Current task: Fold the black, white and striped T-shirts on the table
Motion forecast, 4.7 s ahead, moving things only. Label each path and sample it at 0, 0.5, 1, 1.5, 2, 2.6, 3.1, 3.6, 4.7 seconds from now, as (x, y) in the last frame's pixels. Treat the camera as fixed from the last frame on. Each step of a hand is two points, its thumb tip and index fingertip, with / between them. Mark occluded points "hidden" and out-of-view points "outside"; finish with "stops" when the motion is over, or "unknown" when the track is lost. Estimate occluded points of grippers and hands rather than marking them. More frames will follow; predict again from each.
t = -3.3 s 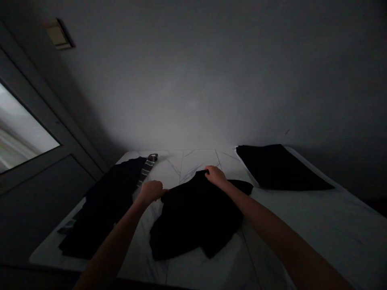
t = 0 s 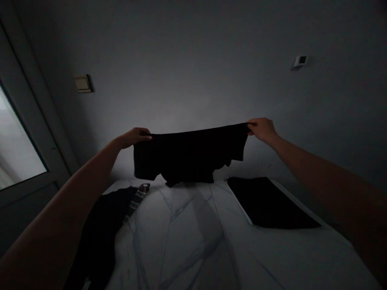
black T-shirt: (190, 157) (202, 202) (199, 231) (196, 232) (196, 228) (198, 233) (198, 233) (201, 236) (199, 239)
right hand: (242, 125)/(240, 128) (303, 179)/(316, 183) (241, 165)/(246, 167) (219, 183)/(220, 185) (217, 185)/(218, 182) (246, 197)/(247, 196) (254, 274)/(254, 262) (268, 289)/(261, 278) outside/(247, 271)

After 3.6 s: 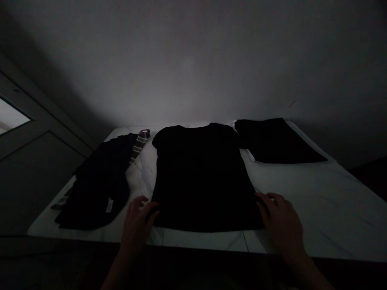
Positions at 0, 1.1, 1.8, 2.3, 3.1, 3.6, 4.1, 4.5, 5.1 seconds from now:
black T-shirt: (201, 171) (200, 173) (200, 174) (199, 172) (200, 162) (204, 166) (203, 166) (201, 167) (196, 173)
left hand: (155, 210)/(157, 207) (147, 210)/(161, 204) (141, 222)/(154, 220) (150, 160)/(153, 161) (162, 132)/(164, 131) (155, 141)/(150, 140) (151, 138)/(149, 136) (148, 139)/(146, 134) (199, 138)/(200, 134)
right hand: (258, 203)/(253, 197) (260, 212)/(241, 193) (276, 223)/(256, 208) (236, 175)/(228, 173) (173, 134)/(173, 128) (172, 135)/(171, 130) (172, 135)/(171, 130) (170, 135)/(170, 129) (237, 141)/(238, 134)

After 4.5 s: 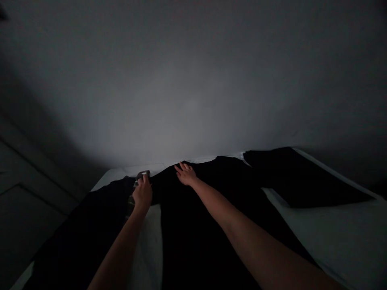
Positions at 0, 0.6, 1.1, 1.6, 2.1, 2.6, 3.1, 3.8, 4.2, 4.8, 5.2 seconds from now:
black T-shirt: (218, 214) (213, 223) (213, 224) (219, 226) (219, 226) (219, 226) (219, 226) (219, 226) (219, 226) (219, 226) (221, 228)
left hand: (150, 183)/(147, 176) (212, 177)/(212, 172) (259, 196)/(254, 182) outside outside (200, 224)/(208, 221) (213, 192)/(219, 185) (180, 174)/(178, 167) (161, 179)/(157, 174) (153, 193)/(150, 187) (167, 257)/(158, 254)
right hand: (176, 174)/(175, 166) (256, 177)/(254, 168) (276, 167)/(272, 166) (289, 248)/(281, 233) outside (247, 231)/(231, 216) unknown

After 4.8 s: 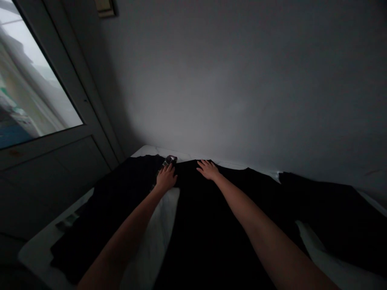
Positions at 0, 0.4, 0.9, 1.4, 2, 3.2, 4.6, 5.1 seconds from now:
black T-shirt: (229, 226) (230, 231) (246, 245) (248, 245) (246, 238) (241, 235) (237, 236) (230, 235)
left hand: (176, 175)/(175, 168) (178, 228)/(171, 223) (186, 283)/(195, 266) outside outside (213, 161)/(215, 159) unknown
right hand: (197, 168)/(198, 162) (178, 171)/(173, 166) (212, 160)/(206, 159) (225, 171)/(220, 170) (228, 175)/(223, 173) (216, 187)/(211, 180) (278, 181)/(275, 175) (299, 246)/(298, 235)

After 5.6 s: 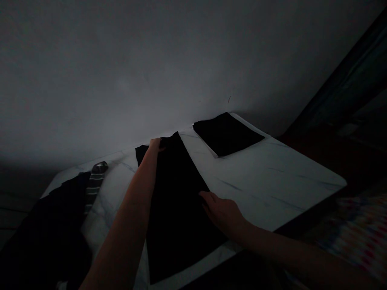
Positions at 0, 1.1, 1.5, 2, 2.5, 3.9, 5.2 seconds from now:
left hand: (164, 134)/(162, 135) (156, 149)/(158, 149) (160, 148)/(154, 147) (171, 159)/(168, 156) (166, 163)/(168, 161) (197, 232)/(200, 221) (149, 268)/(153, 259)
right hand: (209, 205)/(200, 194) (173, 144)/(175, 138) (171, 150)/(172, 143) (180, 176)/(176, 164) (186, 187)/(180, 173) (215, 231)/(212, 240) (220, 217)/(209, 208)

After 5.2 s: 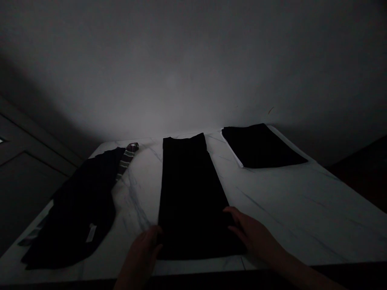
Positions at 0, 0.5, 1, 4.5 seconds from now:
black T-shirt: (190, 187) (190, 191) (188, 197) (186, 164)
left hand: (157, 243)/(161, 237) (154, 270)/(164, 261) (145, 249)/(151, 251) (162, 142)/(161, 142)
right hand: (233, 226)/(223, 213) (243, 271)/(225, 251) (245, 237)/(236, 231) (199, 138)/(201, 141)

